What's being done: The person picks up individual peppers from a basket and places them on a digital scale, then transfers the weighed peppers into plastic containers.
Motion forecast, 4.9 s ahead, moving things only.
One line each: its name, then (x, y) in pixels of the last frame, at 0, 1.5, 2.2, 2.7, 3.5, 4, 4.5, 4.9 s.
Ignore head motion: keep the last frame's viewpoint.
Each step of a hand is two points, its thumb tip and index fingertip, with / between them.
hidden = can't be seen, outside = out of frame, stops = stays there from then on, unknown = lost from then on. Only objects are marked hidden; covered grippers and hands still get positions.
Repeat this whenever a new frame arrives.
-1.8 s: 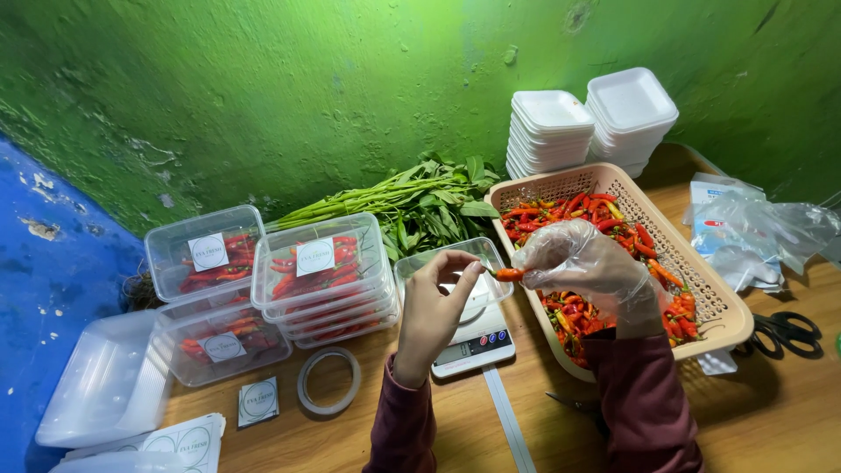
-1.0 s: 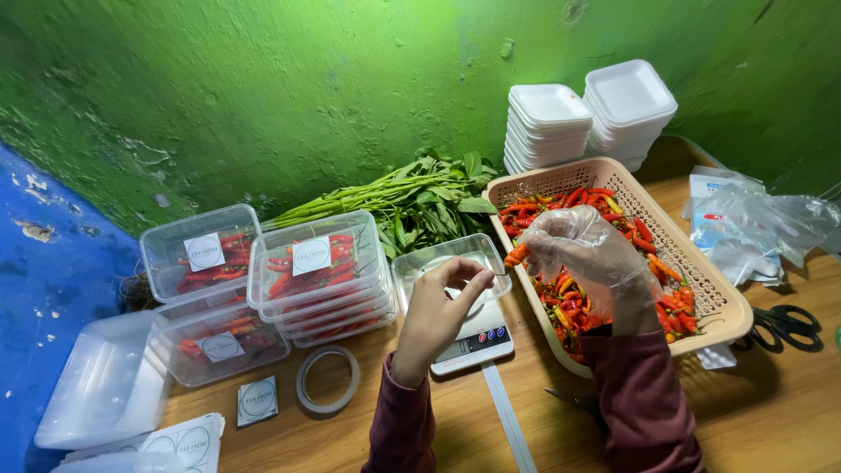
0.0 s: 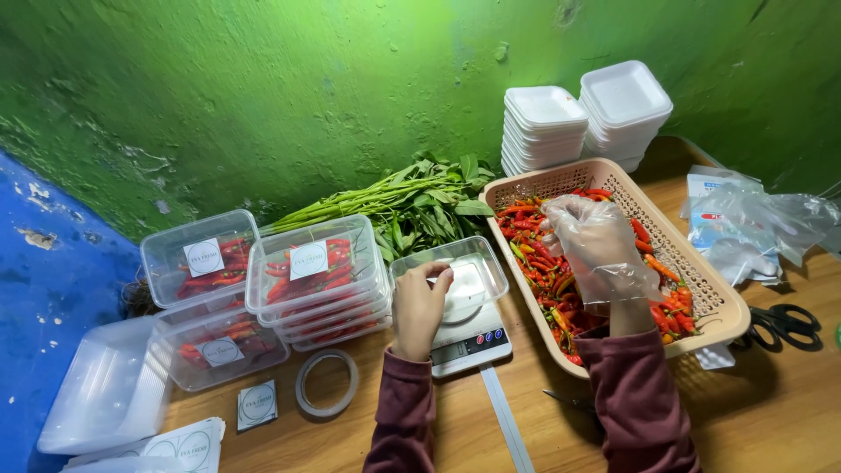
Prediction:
small red-orange chili pepper: hidden hidden (579, 206) (513, 240) (464, 269) (460, 266) (462, 260) (451, 277)
left hand: (449, 270)/(449, 270) (445, 279)/(434, 266) (451, 276)/(447, 263) (473, 273)/(474, 258) (453, 266)/(458, 256) (454, 266)/(457, 255) (454, 268)/(454, 257) (441, 261)/(438, 274)
right hand: (545, 212)/(537, 212) (584, 295)/(582, 276) (572, 225)/(564, 210) (500, 257)/(492, 244) (474, 289)/(463, 275) (469, 289)/(461, 272) (468, 281)/(464, 268) (460, 283)/(457, 276)

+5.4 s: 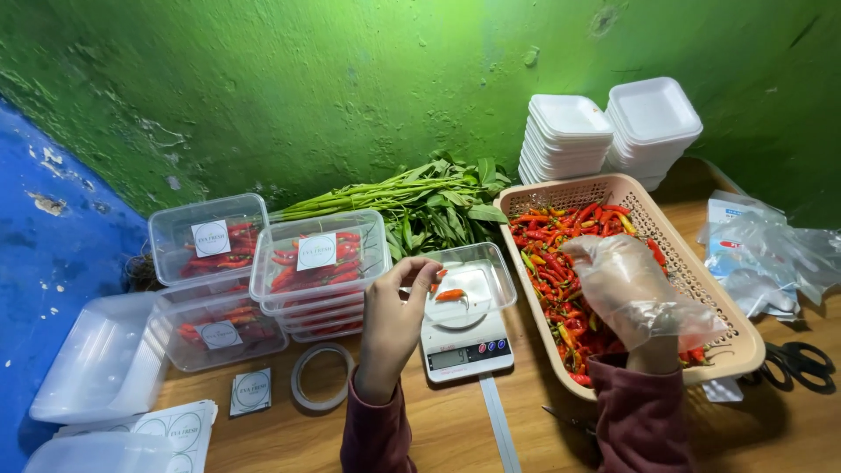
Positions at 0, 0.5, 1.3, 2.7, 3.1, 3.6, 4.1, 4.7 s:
long curved red chili pepper: hidden hidden hidden (591, 229) (547, 231) (528, 237) (523, 244) (519, 246)
left hand: (434, 262)/(441, 271) (447, 271)/(444, 283) (445, 279)/(448, 275) (469, 285)/(473, 279) (494, 291)/(489, 263) (488, 281)/(481, 267) (477, 272)/(477, 277) (473, 269)/(475, 277)
right hand: (576, 266)/(555, 250) (640, 286)/(623, 272) (628, 265)/(621, 229) (590, 243)/(583, 215) (559, 243)/(556, 209) (527, 251)/(526, 211) (524, 252)/(523, 212) (537, 239)/(524, 212)

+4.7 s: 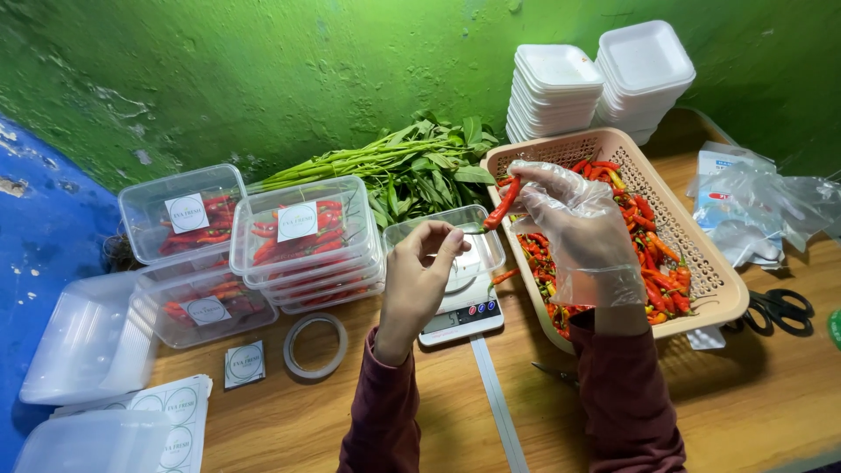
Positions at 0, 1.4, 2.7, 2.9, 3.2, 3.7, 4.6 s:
long curved red chili pepper: (505, 204) (455, 239) stops
slender orange chili pepper: (502, 277) (502, 277) (502, 277) (503, 293) (510, 261) (473, 257) (474, 204)
left hand: (459, 230)/(461, 238) (441, 228)/(447, 263) (481, 295)/(480, 302) (497, 288)/(492, 294) (475, 259)/(481, 263) (424, 230)/(433, 235) (438, 241)/(444, 256)
right hand: (523, 196)/(509, 168) (484, 228)/(472, 238) (552, 210)/(540, 209) (552, 213)/(536, 207) (516, 239)/(485, 229) (492, 237)/(457, 228) (509, 207)/(472, 191)

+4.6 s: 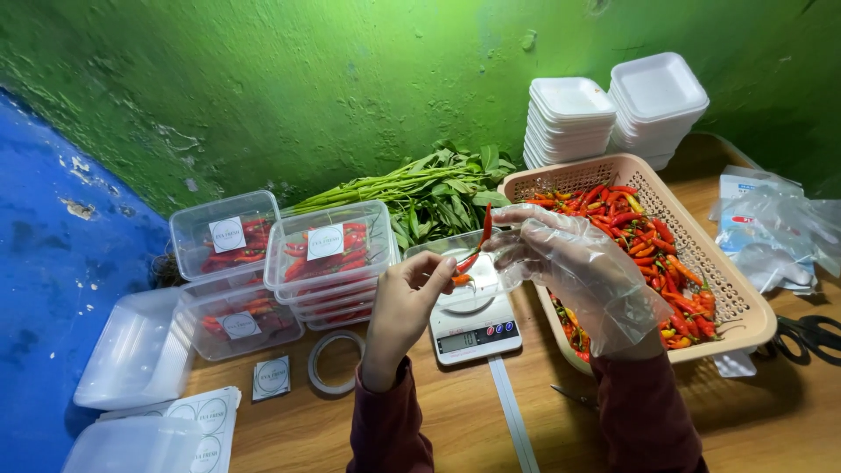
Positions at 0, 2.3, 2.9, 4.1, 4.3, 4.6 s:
slender orange chili pepper: (486, 225) (467, 290) stops
left hand: (453, 260)/(458, 274) (410, 244)/(422, 268) (415, 247)/(427, 266) (501, 290)/(499, 271) (514, 294)/(513, 276) (510, 292)/(510, 281)
right hand: (517, 227)/(484, 213) (675, 249)/(645, 233) (636, 278)/(624, 276) (571, 259)/(560, 243) (553, 259)/(544, 245) (549, 251)/(538, 253)

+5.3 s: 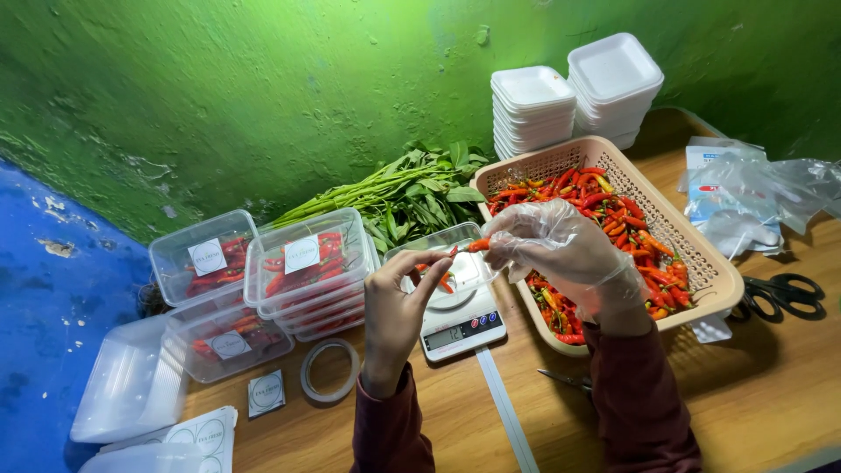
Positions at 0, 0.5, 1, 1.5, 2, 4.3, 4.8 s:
orange-red chili pepper with long stem: (478, 246) (480, 255) (467, 252) (466, 260) (464, 253) (454, 288) (454, 288)
left hand: (449, 259)/(449, 257) (450, 261)/(451, 268) (435, 263)/(437, 257) (430, 274)/(433, 262) (435, 268)/(432, 260) (410, 249)/(396, 251) (357, 243)/(377, 260)
right hand: (486, 246)/(479, 244) (474, 231)/(486, 256) (467, 247)/(472, 250) (472, 266)/(466, 242) (468, 253)/(461, 237) (600, 191)/(587, 184) (587, 191)/(575, 185)

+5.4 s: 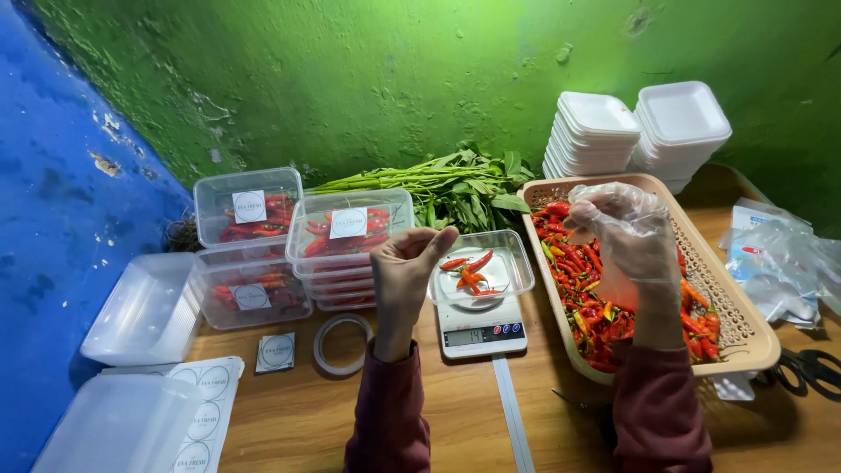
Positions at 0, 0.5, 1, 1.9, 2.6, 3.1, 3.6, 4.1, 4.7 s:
straight red chili pepper: hidden hidden hidden hidden hidden (607, 214) (588, 229) (540, 233) (538, 238)
left hand: (456, 231)/(448, 231) (451, 228)/(454, 228) (455, 238)/(453, 213) (485, 247)/(464, 217) (484, 247)/(463, 219) (479, 245)/(457, 219) (519, 274)/(519, 245) (608, 381)/(606, 350) (598, 397)/(602, 361)
right hand: (575, 211)/(576, 206) (540, 229)/(533, 216) (637, 230)/(638, 222) (619, 215)/(618, 187) (655, 190)/(666, 174) (622, 196)/(630, 169) (596, 211)/(594, 179) (568, 222)/(554, 190) (555, 241)/(537, 201)

